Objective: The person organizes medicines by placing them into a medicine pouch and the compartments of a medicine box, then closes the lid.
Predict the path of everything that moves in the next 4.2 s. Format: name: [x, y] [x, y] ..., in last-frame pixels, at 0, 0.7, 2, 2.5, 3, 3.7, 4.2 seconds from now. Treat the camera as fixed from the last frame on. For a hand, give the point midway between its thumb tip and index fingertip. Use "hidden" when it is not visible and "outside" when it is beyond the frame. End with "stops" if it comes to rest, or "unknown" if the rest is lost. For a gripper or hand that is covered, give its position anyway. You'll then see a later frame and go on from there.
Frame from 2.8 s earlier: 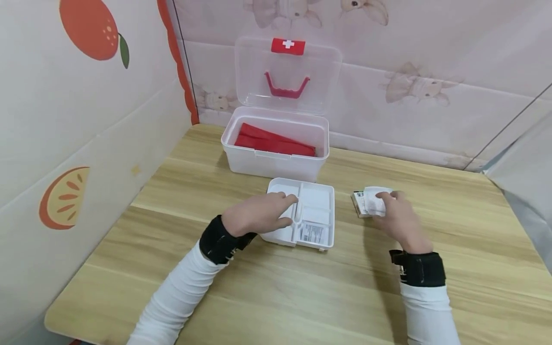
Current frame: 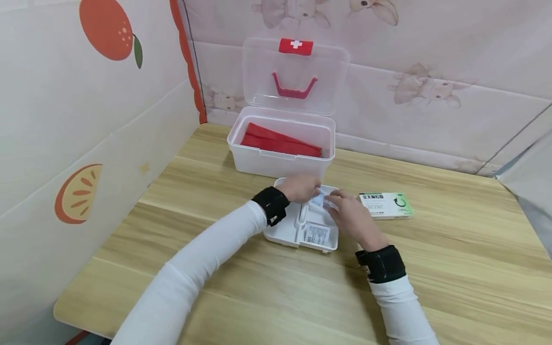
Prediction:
green and white medicine carton: [386, 205] [386, 205] [386, 205] [386, 205] [386, 206] [382, 202] [379, 195]
left hand: [313, 194] [313, 187] [317, 207] [316, 199] [281, 177] [278, 183] [281, 185]
right hand: [322, 204] [320, 207] [320, 203] [345, 192] [381, 202] [373, 206] [372, 199]

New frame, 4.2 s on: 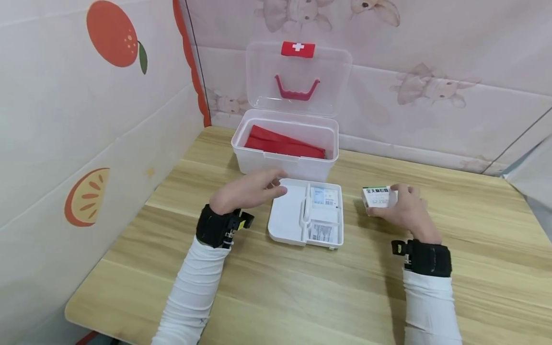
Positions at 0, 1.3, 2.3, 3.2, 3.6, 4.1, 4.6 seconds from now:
green and white medicine carton: [381, 196] [292, 185] [288, 205] [287, 209] stops
left hand: [284, 187] [282, 175] [280, 187] [282, 195] [280, 201] [281, 226] [278, 226]
right hand: [376, 200] [312, 214] [321, 216] [321, 215] [330, 216] [321, 239] [329, 235]

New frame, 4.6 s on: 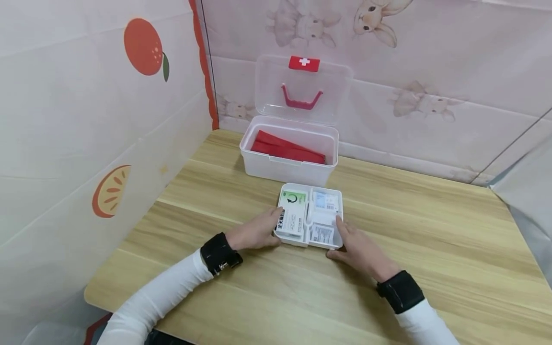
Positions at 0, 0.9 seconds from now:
white compartment tray: [310, 216] [300, 166]
left hand: [281, 224] [256, 160]
right hand: [327, 233] [322, 194]

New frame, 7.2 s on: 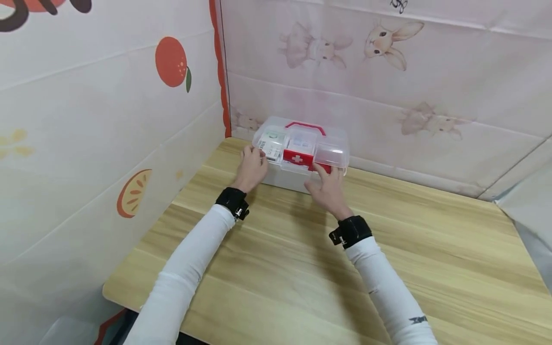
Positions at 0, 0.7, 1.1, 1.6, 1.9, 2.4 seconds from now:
left hand: [260, 158] [258, 153] [260, 148] [264, 152] [263, 152] [263, 140]
right hand: [306, 172] [304, 160] [303, 167] [307, 164] [315, 162] [331, 153]

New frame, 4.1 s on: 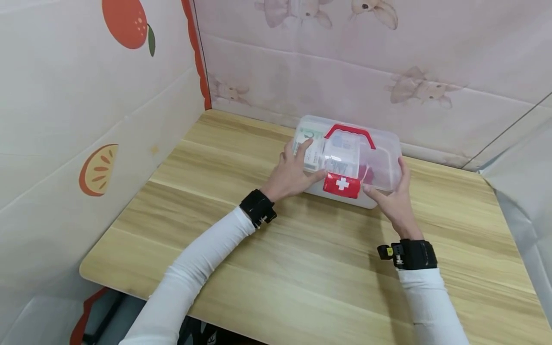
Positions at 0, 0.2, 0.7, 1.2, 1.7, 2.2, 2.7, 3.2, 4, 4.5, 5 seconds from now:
translucent first aid box with red handle: [347, 162] [346, 162] [347, 161] [346, 162] [346, 163] [345, 162] [334, 157] [314, 146] [304, 132] stops
left hand: [315, 155] [315, 158] [317, 167] [316, 170] [314, 170] [313, 170] [303, 164] [286, 153] [276, 135] [275, 131] [272, 131]
right hand: [378, 171] [375, 174] [366, 177] [364, 178] [365, 179] [364, 179] [353, 172] [333, 157] [321, 140] stops

